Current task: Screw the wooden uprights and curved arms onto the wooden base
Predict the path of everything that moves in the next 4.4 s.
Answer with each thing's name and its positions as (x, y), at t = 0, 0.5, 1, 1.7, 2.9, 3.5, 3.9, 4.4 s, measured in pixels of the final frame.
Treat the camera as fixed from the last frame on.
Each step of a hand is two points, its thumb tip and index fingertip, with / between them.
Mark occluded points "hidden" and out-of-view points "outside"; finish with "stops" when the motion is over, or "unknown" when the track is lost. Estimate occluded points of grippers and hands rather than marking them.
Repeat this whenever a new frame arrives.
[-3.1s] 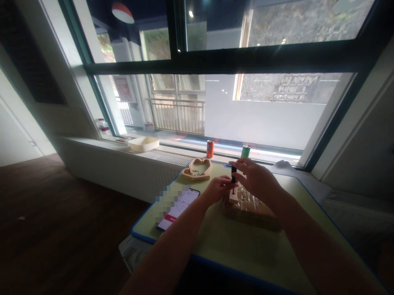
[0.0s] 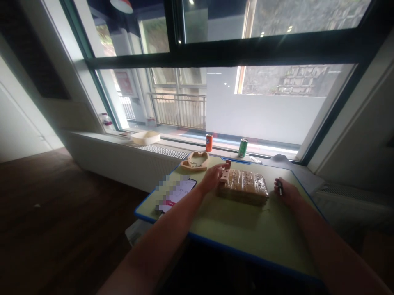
black-handled screwdriver: (280, 189) (274, 188) (277, 188) (275, 187) (272, 186) (272, 186) (271, 186) hidden
curved wooden arm: (193, 168) (195, 166) (200, 166) (217, 151) (237, 173) stops
left hand: (221, 167)/(228, 164) (206, 173)/(203, 170) (200, 169)/(199, 169) (212, 154)/(213, 150) (229, 170)/(237, 168) (233, 176)/(239, 176) (233, 176)/(237, 177) (221, 165)/(227, 168)
right hand: (280, 177)/(280, 180) (275, 177)/(270, 179) (277, 177)/(272, 177) (275, 177)/(271, 179) stops

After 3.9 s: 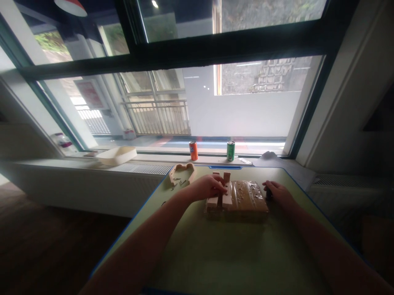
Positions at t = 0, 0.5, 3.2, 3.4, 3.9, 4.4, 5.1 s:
black-handled screwdriver: (268, 193) hidden (282, 197) (243, 172) (233, 171) (235, 177) (231, 179)
left hand: (224, 194)/(229, 192) (207, 181)/(215, 183) (207, 172)/(207, 171) (214, 176)/(215, 173) (216, 181)/(218, 180) (218, 182)/(223, 186) (221, 183)/(225, 189)
right hand: (267, 182)/(264, 186) (268, 182)/(264, 185) (270, 173)/(272, 182) (231, 178)/(231, 176) (226, 177)/(226, 178) (228, 184)/(229, 183) (226, 184)/(228, 187)

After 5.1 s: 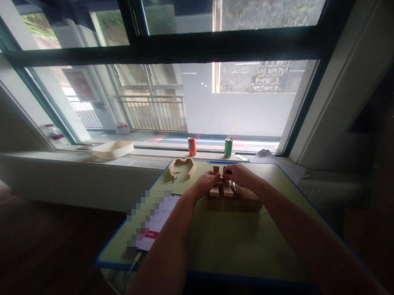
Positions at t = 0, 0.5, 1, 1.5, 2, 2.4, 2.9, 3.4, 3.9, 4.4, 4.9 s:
black-handled screwdriver: (229, 172) (229, 173) (229, 172) (236, 176) (243, 181) (249, 185) (247, 185) (244, 185) (241, 183) (239, 174) (232, 164)
right hand: (225, 176)/(226, 179) (224, 176)/(227, 180) (222, 177)/(225, 181) (226, 178)/(227, 182) (228, 179)/(227, 179) (228, 179)/(227, 180) (228, 179)/(226, 179) (226, 178)/(226, 179) (225, 175)/(229, 181) (236, 165)/(229, 159) (233, 156)/(231, 150)

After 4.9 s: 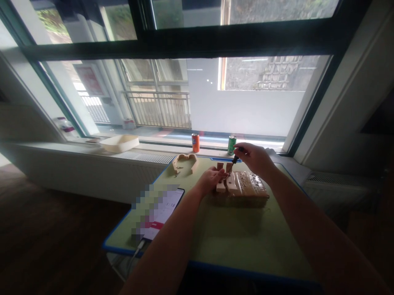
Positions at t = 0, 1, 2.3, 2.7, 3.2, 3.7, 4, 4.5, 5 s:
black-handled screwdriver: (235, 160) (234, 162) (233, 164) (237, 166) (238, 166) (235, 167) (235, 168) (238, 166) (236, 165)
right hand: (236, 152)/(234, 147) (235, 154)/(233, 148) (234, 156)/(232, 150) (237, 155)/(243, 159) (241, 161)/(246, 164) (239, 159)/(242, 161) (234, 159)/(244, 163) (240, 155)/(249, 163) (238, 157)/(241, 160)

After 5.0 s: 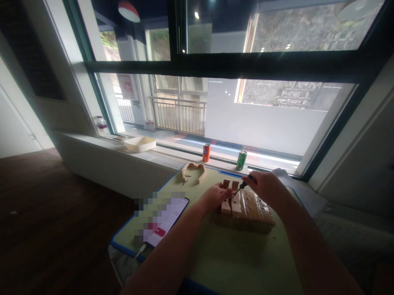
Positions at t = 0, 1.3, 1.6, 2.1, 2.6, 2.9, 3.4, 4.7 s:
right hand: (246, 178)/(249, 180) (244, 178)/(246, 172) (246, 178)/(253, 186) (249, 178)/(254, 185) (247, 176)/(251, 182) (244, 176)/(245, 173) (246, 174)/(252, 180) (244, 179)/(244, 170)

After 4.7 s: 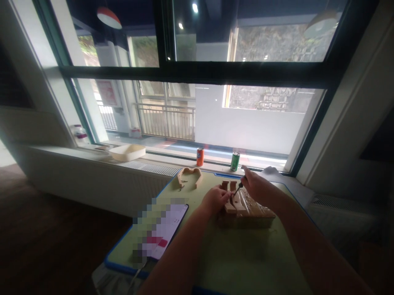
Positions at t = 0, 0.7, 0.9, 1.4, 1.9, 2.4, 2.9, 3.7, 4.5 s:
right hand: (243, 178)/(242, 170) (243, 178)/(252, 185) (240, 177)/(243, 176) (246, 177)/(250, 182) (246, 177)/(252, 185) (249, 179)/(250, 181) (248, 180)/(246, 175) (244, 179)/(255, 186) (244, 179)/(244, 177)

